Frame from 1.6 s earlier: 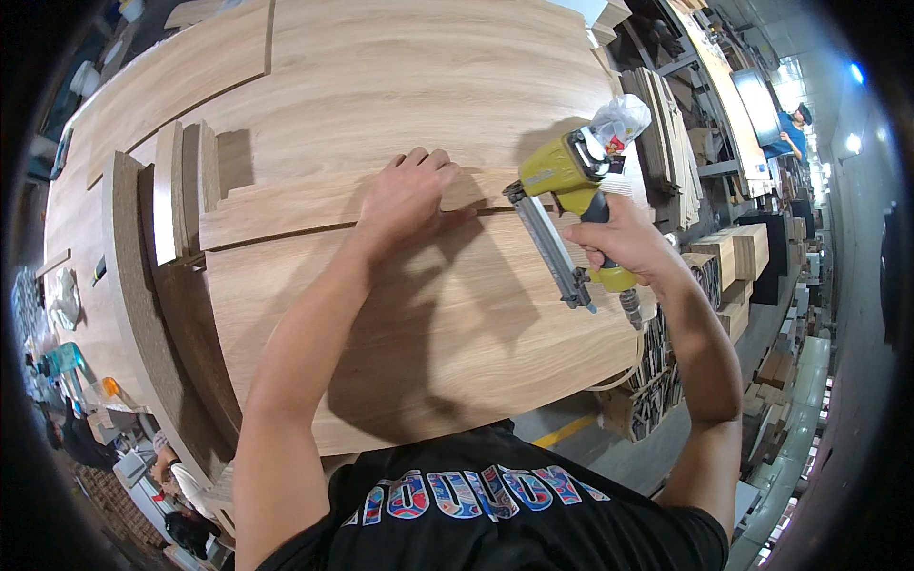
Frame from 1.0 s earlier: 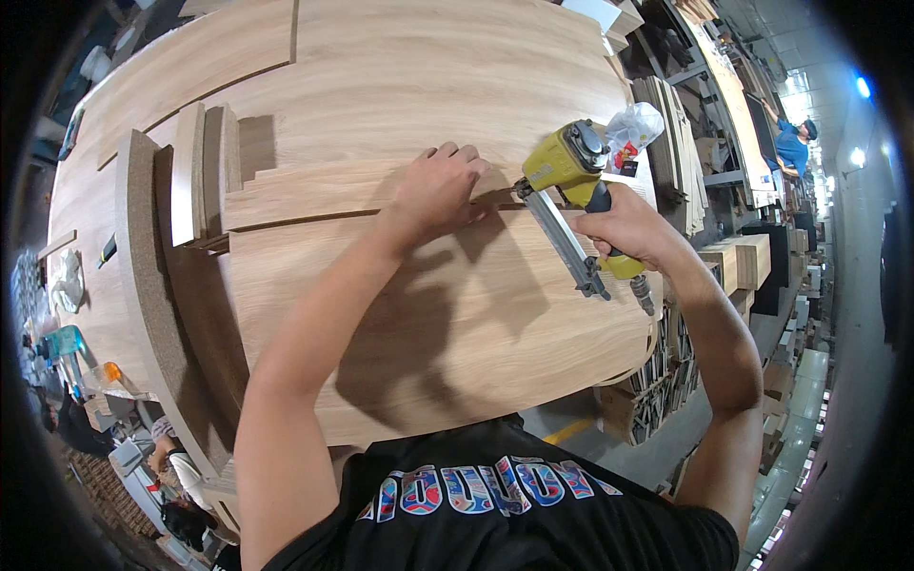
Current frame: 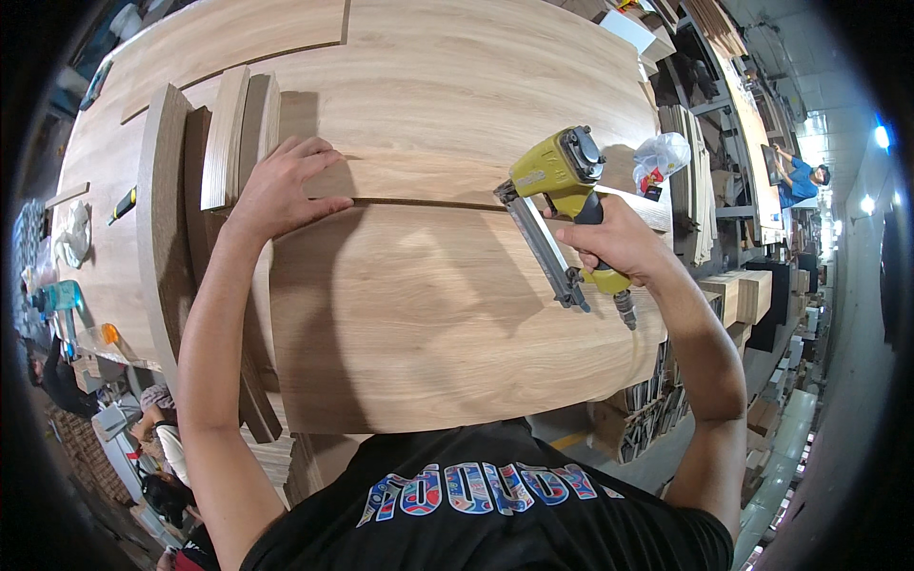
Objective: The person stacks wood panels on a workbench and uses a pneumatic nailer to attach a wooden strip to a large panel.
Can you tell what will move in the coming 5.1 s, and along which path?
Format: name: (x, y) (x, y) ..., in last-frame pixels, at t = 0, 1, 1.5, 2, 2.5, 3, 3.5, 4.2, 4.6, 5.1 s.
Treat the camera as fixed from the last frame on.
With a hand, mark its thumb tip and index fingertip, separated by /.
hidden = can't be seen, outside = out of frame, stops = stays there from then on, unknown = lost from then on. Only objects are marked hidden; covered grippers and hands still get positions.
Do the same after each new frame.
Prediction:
yellow-green pneumatic nailer: (566, 204) (548, 208) (546, 206) (542, 198) (596, 257) (636, 273) (641, 259) (619, 249) (597, 237) (523, 210)
left hand: (341, 203)/(334, 157) (331, 204)/(322, 166) (329, 203)/(319, 164) (328, 199)/(318, 160) (326, 196)/(320, 156) (347, 200)/(334, 164) (379, 212)/(355, 170) (313, 212)/(290, 176) (319, 215)/(293, 177) (319, 215)/(296, 171)
right hand: (560, 233)/(553, 225) (550, 239)/(549, 236) (548, 241)/(553, 242) (538, 237)/(547, 237) (589, 281)/(585, 245) (627, 301)/(630, 253) (624, 273)/(627, 266) (599, 265)/(610, 272) (581, 259)/(592, 269) (516, 243)/(511, 235)

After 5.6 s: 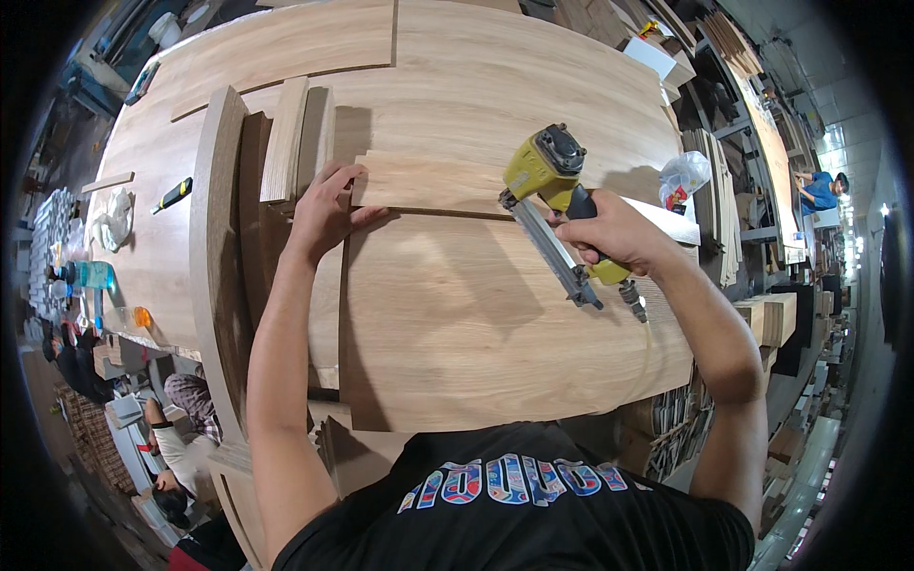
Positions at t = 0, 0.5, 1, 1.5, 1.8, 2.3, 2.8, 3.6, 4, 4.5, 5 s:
yellow-green pneumatic nailer: (561, 203) (508, 185) (489, 181) (427, 170) (424, 170) (531, 167) (739, 400) (716, 429) (718, 409) (746, 370) (673, 311)
left hand: (383, 212)/(364, 173) (386, 210)/(367, 172) (385, 209)/(367, 171) (392, 210)/(378, 171) (392, 208)/(379, 171) (392, 191)/(382, 151) (613, 403)/(641, 353) (660, 472)/(675, 456) (699, 459)/(698, 379) (658, 418)/(681, 352) (616, 397)/(622, 374)
right hand: (559, 231)/(557, 227) (514, 216)/(519, 219) (497, 213)/(504, 211) (435, 202)/(443, 198) (434, 202)/(443, 195) (527, 208)/(527, 200) (733, 412)/(727, 405) (718, 430)/(717, 415) (720, 413)/(718, 416) (735, 383)/(753, 369) (663, 325)/(681, 302)

